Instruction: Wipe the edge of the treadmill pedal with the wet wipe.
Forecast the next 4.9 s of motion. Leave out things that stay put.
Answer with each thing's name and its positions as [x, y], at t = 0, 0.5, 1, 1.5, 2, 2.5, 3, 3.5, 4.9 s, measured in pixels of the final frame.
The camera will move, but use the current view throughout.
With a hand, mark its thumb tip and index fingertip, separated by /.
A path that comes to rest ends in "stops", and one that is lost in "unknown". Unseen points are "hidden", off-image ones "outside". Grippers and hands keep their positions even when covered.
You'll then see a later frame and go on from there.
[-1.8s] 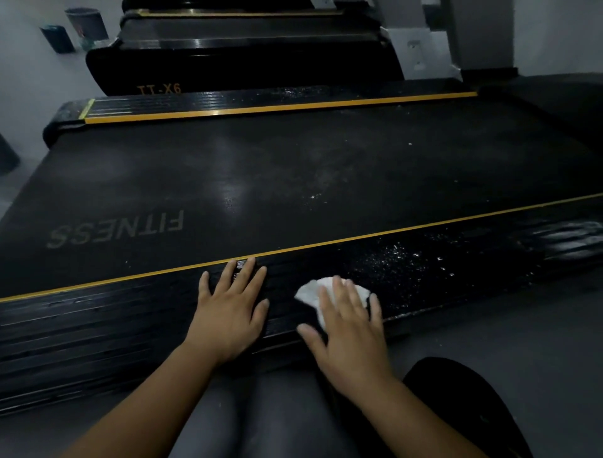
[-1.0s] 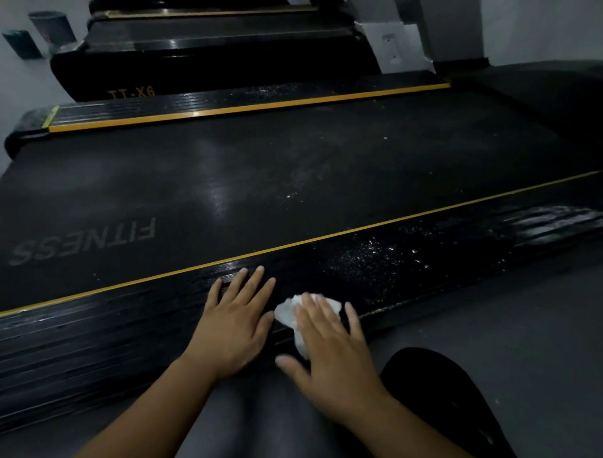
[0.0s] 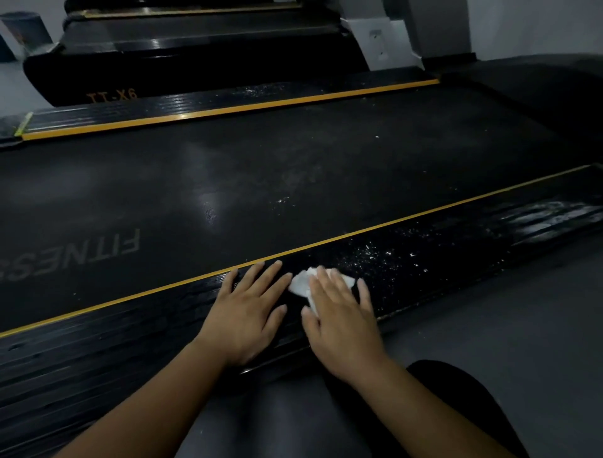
white wet wipe: [318, 284] [319, 281] [334, 247] [318, 265] [335, 310] [354, 297] [350, 312] [372, 281] [355, 251]
left hand: [283, 305]/[288, 274] [285, 299]/[290, 268] [285, 299]/[291, 265] [285, 299]/[290, 266] [286, 301]/[291, 267] [306, 312]/[306, 284] [312, 311]/[313, 275] [319, 306]/[321, 266] [317, 292]/[312, 254]
right hand: [306, 309]/[311, 277] [308, 306]/[313, 272] [326, 265]/[330, 235] [309, 293]/[310, 258] [334, 353]/[329, 312] [349, 337]/[350, 295] [348, 357]/[344, 311] [369, 307]/[366, 267] [348, 267]/[350, 239]

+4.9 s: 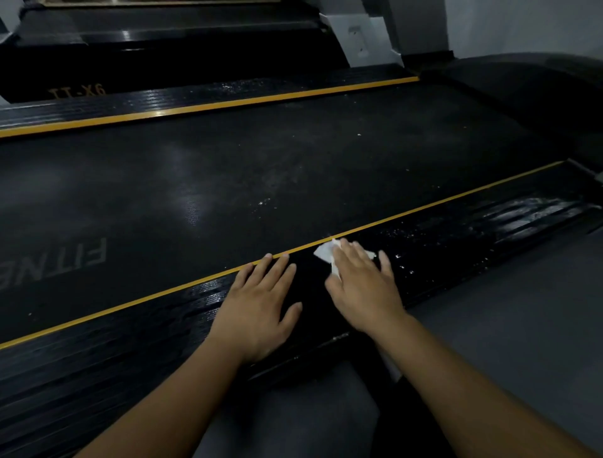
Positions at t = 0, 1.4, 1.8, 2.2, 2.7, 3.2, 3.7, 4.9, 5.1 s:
white wet wipe: [340, 254] [352, 291] [372, 290] [385, 285] [351, 289] [366, 268] [356, 257] [364, 275] [368, 262]
left hand: [300, 301]/[295, 259] [301, 302]/[300, 265] [302, 311]/[308, 273] [321, 306]/[326, 267] [328, 302]/[328, 269] [328, 303]/[325, 261] [330, 300]/[329, 259] [332, 288]/[331, 249] [332, 290]/[331, 251]
right hand: [333, 272]/[334, 241] [352, 320]/[342, 275] [370, 318]/[363, 274] [374, 312]/[375, 273] [339, 322]/[342, 287] [365, 288]/[358, 255] [350, 275]/[347, 244] [360, 302]/[355, 266] [358, 284]/[359, 251]

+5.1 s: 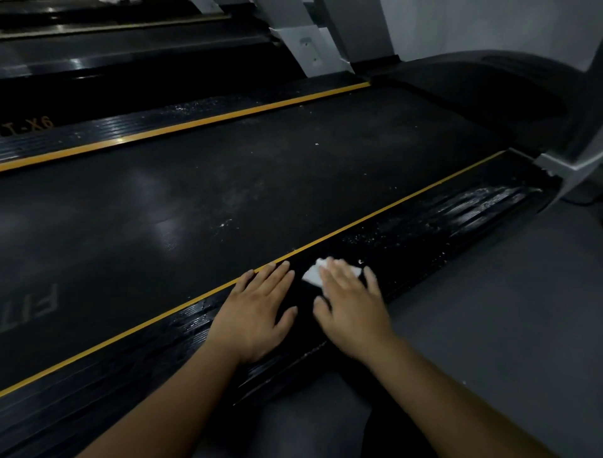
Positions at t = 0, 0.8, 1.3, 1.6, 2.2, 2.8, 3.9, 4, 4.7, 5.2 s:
white wet wipe: [329, 273] [346, 302] [345, 288] [337, 291] [347, 293] [356, 260] [360, 276] [354, 295] [336, 273] [360, 245]
left hand: [295, 307]/[293, 267] [316, 309]/[315, 273] [314, 310]/[314, 270] [314, 308]/[315, 273] [315, 308]/[315, 271] [316, 304]/[317, 265] [318, 292]/[315, 255] [318, 292]/[316, 255] [318, 290]/[313, 250] [324, 292]/[314, 248]
right hand: [320, 298]/[321, 263] [340, 332]/[333, 287] [341, 322]/[335, 288] [329, 342]/[328, 301] [348, 322]/[342, 298] [341, 279]/[347, 251] [341, 303]/[351, 272] [343, 328]/[347, 294] [328, 298]/[328, 264] [348, 261]/[353, 238]

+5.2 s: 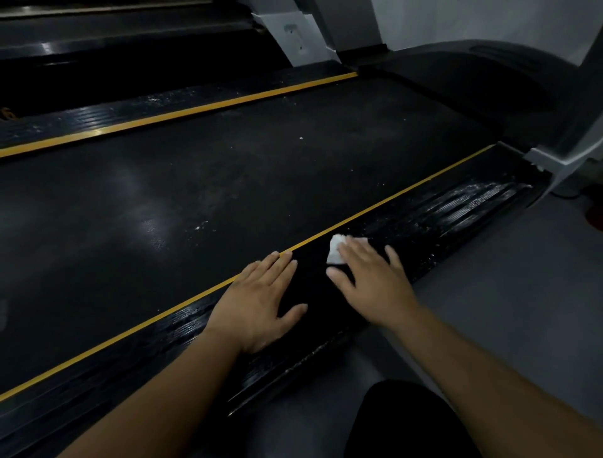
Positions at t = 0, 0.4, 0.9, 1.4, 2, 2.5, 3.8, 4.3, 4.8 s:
white wet wipe: [346, 249] [341, 245] [324, 272] [384, 275] [364, 257] [365, 249] [378, 243] [411, 237] [401, 252]
left hand: [306, 303]/[297, 253] [305, 304]/[297, 253] [304, 304]/[305, 260] [337, 289]/[334, 248] [342, 287]/[335, 253] [343, 287]/[333, 253] [368, 263]/[340, 232] [374, 269]/[348, 238] [380, 268]/[358, 242]
right hand: [332, 268]/[338, 241] [327, 260]/[334, 238] [310, 299]/[317, 266] [378, 307]/[376, 272] [354, 283]/[352, 255] [358, 272]/[357, 242] [385, 270]/[362, 240] [419, 263]/[395, 236] [402, 287]/[391, 255]

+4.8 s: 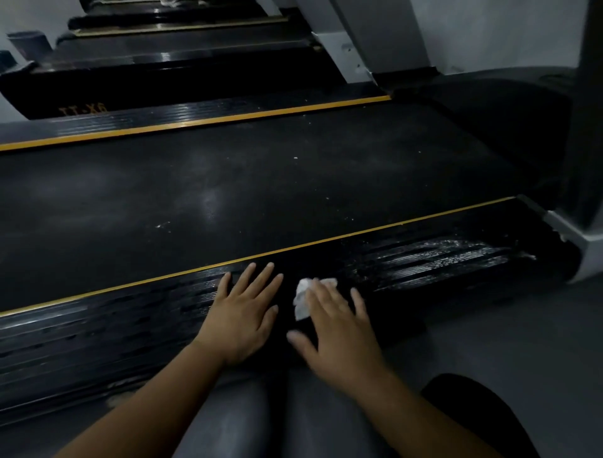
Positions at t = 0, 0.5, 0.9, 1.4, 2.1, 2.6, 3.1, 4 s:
white wet wipe: [314, 297] [353, 307] [356, 292] [337, 285] [338, 270] [351, 264] [353, 240] [355, 266]
left hand: [276, 307]/[280, 275] [292, 314]/[285, 281] [304, 307]/[302, 271] [310, 296]/[311, 260] [312, 296]/[311, 258] [316, 292]/[314, 254] stops
right hand: [291, 334]/[310, 297] [333, 347]/[348, 305] [333, 322]/[348, 286] [317, 313]/[330, 275] [320, 292]/[329, 257] [336, 282]/[345, 254] [331, 250]/[346, 229] [331, 287]/[341, 262]

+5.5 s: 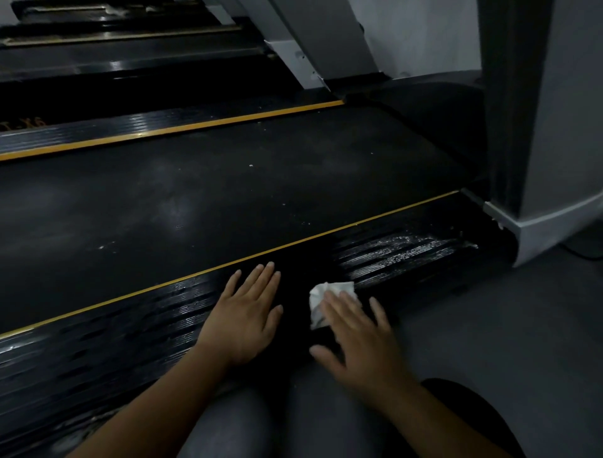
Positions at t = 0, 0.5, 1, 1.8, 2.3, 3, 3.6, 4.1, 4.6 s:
white wet wipe: [332, 303] [351, 282] [324, 299] [342, 279] [346, 250] [348, 243] [334, 269] [362, 261] [348, 286]
left hand: [280, 308]/[274, 280] [292, 302]/[294, 264] [291, 303]/[291, 267] [304, 291]/[305, 255] [306, 287]/[309, 252] [306, 283]/[303, 246] stops
right hand: [312, 349]/[323, 307] [322, 312]/[339, 283] [299, 339]/[313, 298] [321, 308]/[333, 279] [329, 261]/[334, 242] [330, 255]/[339, 235] [317, 294]/[322, 266] [341, 278]/[349, 256] [324, 317]/[336, 287]

